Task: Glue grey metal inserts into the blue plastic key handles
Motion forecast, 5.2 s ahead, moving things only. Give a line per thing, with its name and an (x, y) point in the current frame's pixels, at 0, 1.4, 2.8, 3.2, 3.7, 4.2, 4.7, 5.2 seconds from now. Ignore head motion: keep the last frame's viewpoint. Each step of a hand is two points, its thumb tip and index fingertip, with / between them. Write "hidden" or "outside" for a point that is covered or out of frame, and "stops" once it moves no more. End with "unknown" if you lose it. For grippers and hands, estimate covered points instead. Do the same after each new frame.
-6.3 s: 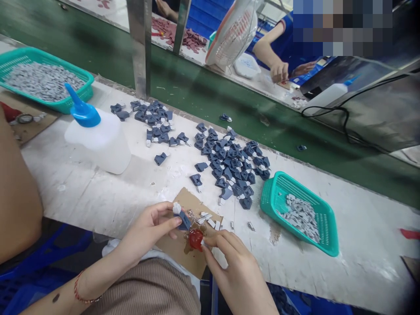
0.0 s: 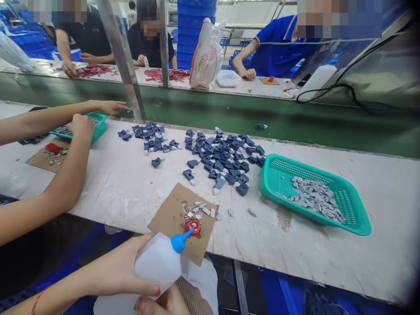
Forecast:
white glue bottle with blue nozzle: (150, 270) (148, 267) (90, 137) stops
blue plastic key handle: (261, 127) (261, 127) (261, 127) (205, 113) (202, 114) (188, 161) (175, 203) (191, 212)
small grey metal insert: hidden hidden hidden hidden (292, 183) (220, 205) (193, 221) (194, 202)
left hand: (157, 291)/(169, 257) (153, 286)/(166, 253) (164, 138)/(166, 133) (208, 116)/(207, 112) (205, 116)/(205, 115) (185, 156)/(184, 155) (171, 198)/(170, 194) (181, 205)/(179, 196)
right hand: (140, 308)/(134, 268) (138, 297)/(132, 261) (295, 182)/(292, 185) (294, 181)/(293, 183) (293, 183)/(293, 186) (224, 204)/(224, 206) (201, 224)/(195, 225) (196, 201)/(196, 202)

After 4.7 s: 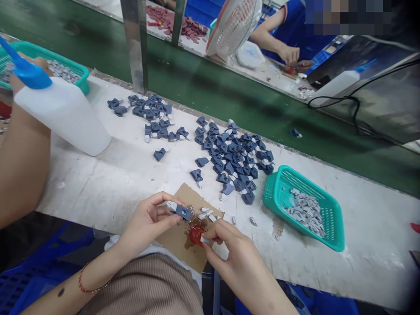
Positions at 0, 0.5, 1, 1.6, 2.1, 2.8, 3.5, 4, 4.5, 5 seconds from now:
blue plastic key handle: (181, 211) (197, 222) (201, 226) (205, 227) (205, 225) (215, 210) (206, 56) (208, 58) (212, 61) (212, 61)
small grey metal insert: (203, 239) (219, 232) (208, 228) (209, 228) (209, 227) hidden hidden hidden hidden hidden
blue plastic key handle: (295, 133) (295, 133) (295, 133) (295, 133) (295, 133) (295, 133) (295, 133) (295, 133) (276, 82) (315, 65)
left hand: (183, 215)/(181, 207) (197, 227)/(197, 218) (204, 231)/(203, 222) (204, 232)/(203, 222) (211, 234)/(207, 221) (223, 218)/(214, 209) (195, 84)/(190, 82) (197, 86)/(193, 81) (225, 107)/(226, 100) (229, 103)/(227, 103)
right hand: (212, 243)/(207, 246) (221, 231)/(222, 234) (214, 229)/(211, 231) (212, 227)/(208, 217) (209, 209)/(200, 209) (221, 199)/(207, 197) unknown

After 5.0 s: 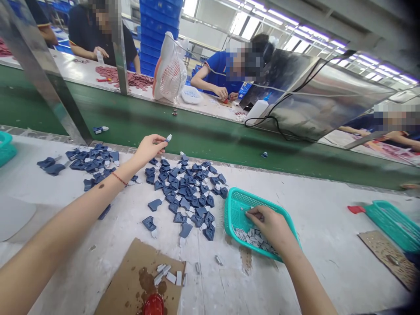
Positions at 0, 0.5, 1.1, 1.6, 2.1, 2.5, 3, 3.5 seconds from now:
blue plastic key handle: (166, 141) (150, 188) (69, 297) outside outside outside outside hidden
small grey metal insert: (247, 213) (245, 214) (195, 267) outside outside outside outside outside
left hand: (167, 143)/(167, 142) (160, 175)/(161, 170) (119, 259)/(126, 249) (105, 308)/(113, 292) outside/(121, 301) outside/(134, 309) outside/(135, 307) outside/(129, 310)
right hand: (248, 212)/(247, 215) (247, 215)/(246, 215) (198, 269)/(202, 269) outside outside outside outside (139, 304)/(136, 291)

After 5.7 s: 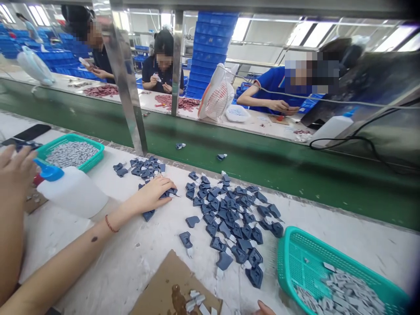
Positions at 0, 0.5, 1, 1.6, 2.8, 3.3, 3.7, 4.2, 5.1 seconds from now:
small bunch of blue key handles: hidden hidden (190, 215) (193, 225) (89, 252) (78, 249) (62, 256) stops
blue plastic key handle: hidden hidden hidden hidden (146, 216) (140, 220) (154, 198) hidden hidden
large bunch of blue key handles: (220, 229) (220, 229) (220, 229) (206, 239) (199, 243) (199, 243) (199, 243) (199, 243) (188, 225)
left hand: (172, 196)/(177, 191) (187, 202)/(192, 178) (195, 222)/(199, 200) (196, 224)/(198, 206) (115, 245)/(121, 227) (107, 226)/(106, 207) (125, 213)/(124, 193) (166, 207)/(163, 174) (169, 178)/(174, 169)

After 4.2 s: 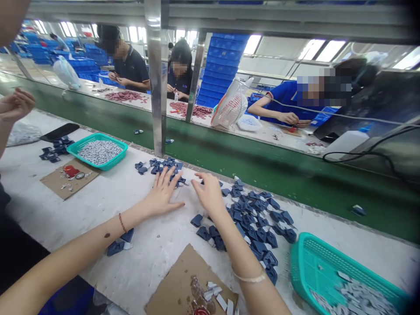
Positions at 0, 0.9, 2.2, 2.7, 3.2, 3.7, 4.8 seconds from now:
large bunch of blue key handles: (210, 232) (207, 222) (175, 228) (143, 221) (149, 212) (142, 201) (142, 201)
blue plastic key handle: (358, 210) (358, 210) (358, 210) (358, 210) (358, 210) (358, 210) (276, 177)
left hand: (185, 205)/(183, 174) (186, 179)/(191, 171) (165, 223)/(175, 212) (158, 246)/(163, 219) (165, 220)/(172, 202) (231, 202)/(227, 195) (256, 173)/(254, 170)
right hand: (193, 180)/(195, 175) (195, 241)/(192, 212) (190, 243)/(183, 222) (148, 231)/(151, 202) (266, 257)/(259, 237) outside/(314, 304) (337, 287)/(326, 294)

